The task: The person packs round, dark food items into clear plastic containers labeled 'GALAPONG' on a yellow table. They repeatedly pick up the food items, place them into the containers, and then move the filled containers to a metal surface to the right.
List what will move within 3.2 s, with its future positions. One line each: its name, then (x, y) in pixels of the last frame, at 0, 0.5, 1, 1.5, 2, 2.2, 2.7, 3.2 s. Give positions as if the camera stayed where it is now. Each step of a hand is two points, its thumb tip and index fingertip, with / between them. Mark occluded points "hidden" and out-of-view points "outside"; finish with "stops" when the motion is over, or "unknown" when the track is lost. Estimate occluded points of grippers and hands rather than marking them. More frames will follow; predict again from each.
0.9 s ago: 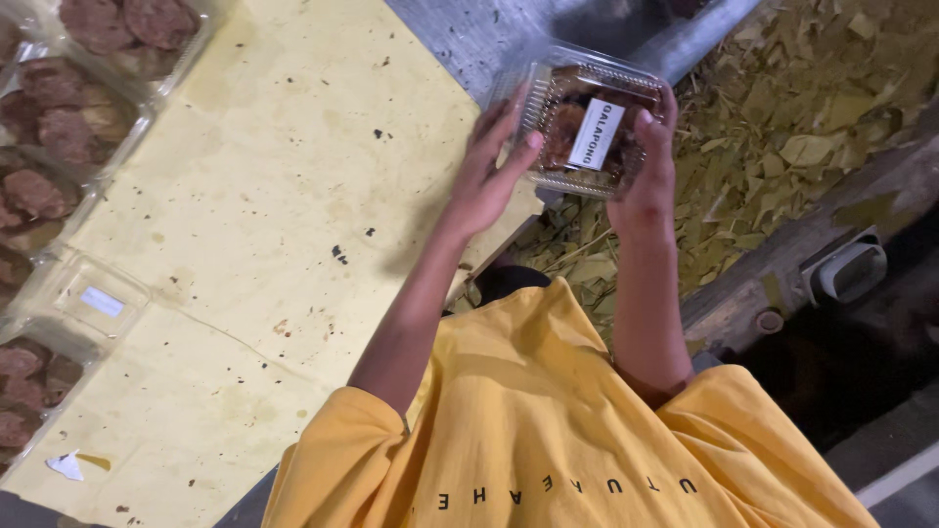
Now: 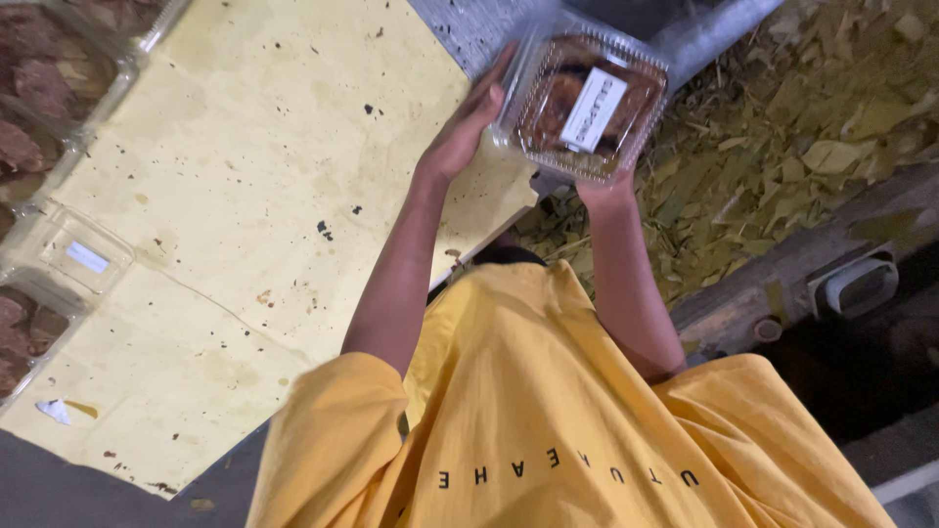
stack of clear GALAPONG food containers: (582, 106) (576, 109) (736, 79) (827, 15) (841, 22) outside stops
left hand: (496, 93)/(501, 51) (495, 88)/(504, 50) (636, 43)/outside outside outside outside (126, 214)/(75, 253) (187, 313)/(148, 314)
right hand: (633, 108)/(609, 91) (601, 113)/(579, 103) (709, 115)/(699, 85) (755, 85)/(730, 67) (735, 95)/(711, 83) (744, 76)/(706, 57) (581, 171)/(550, 188) (296, 299)/(292, 289)

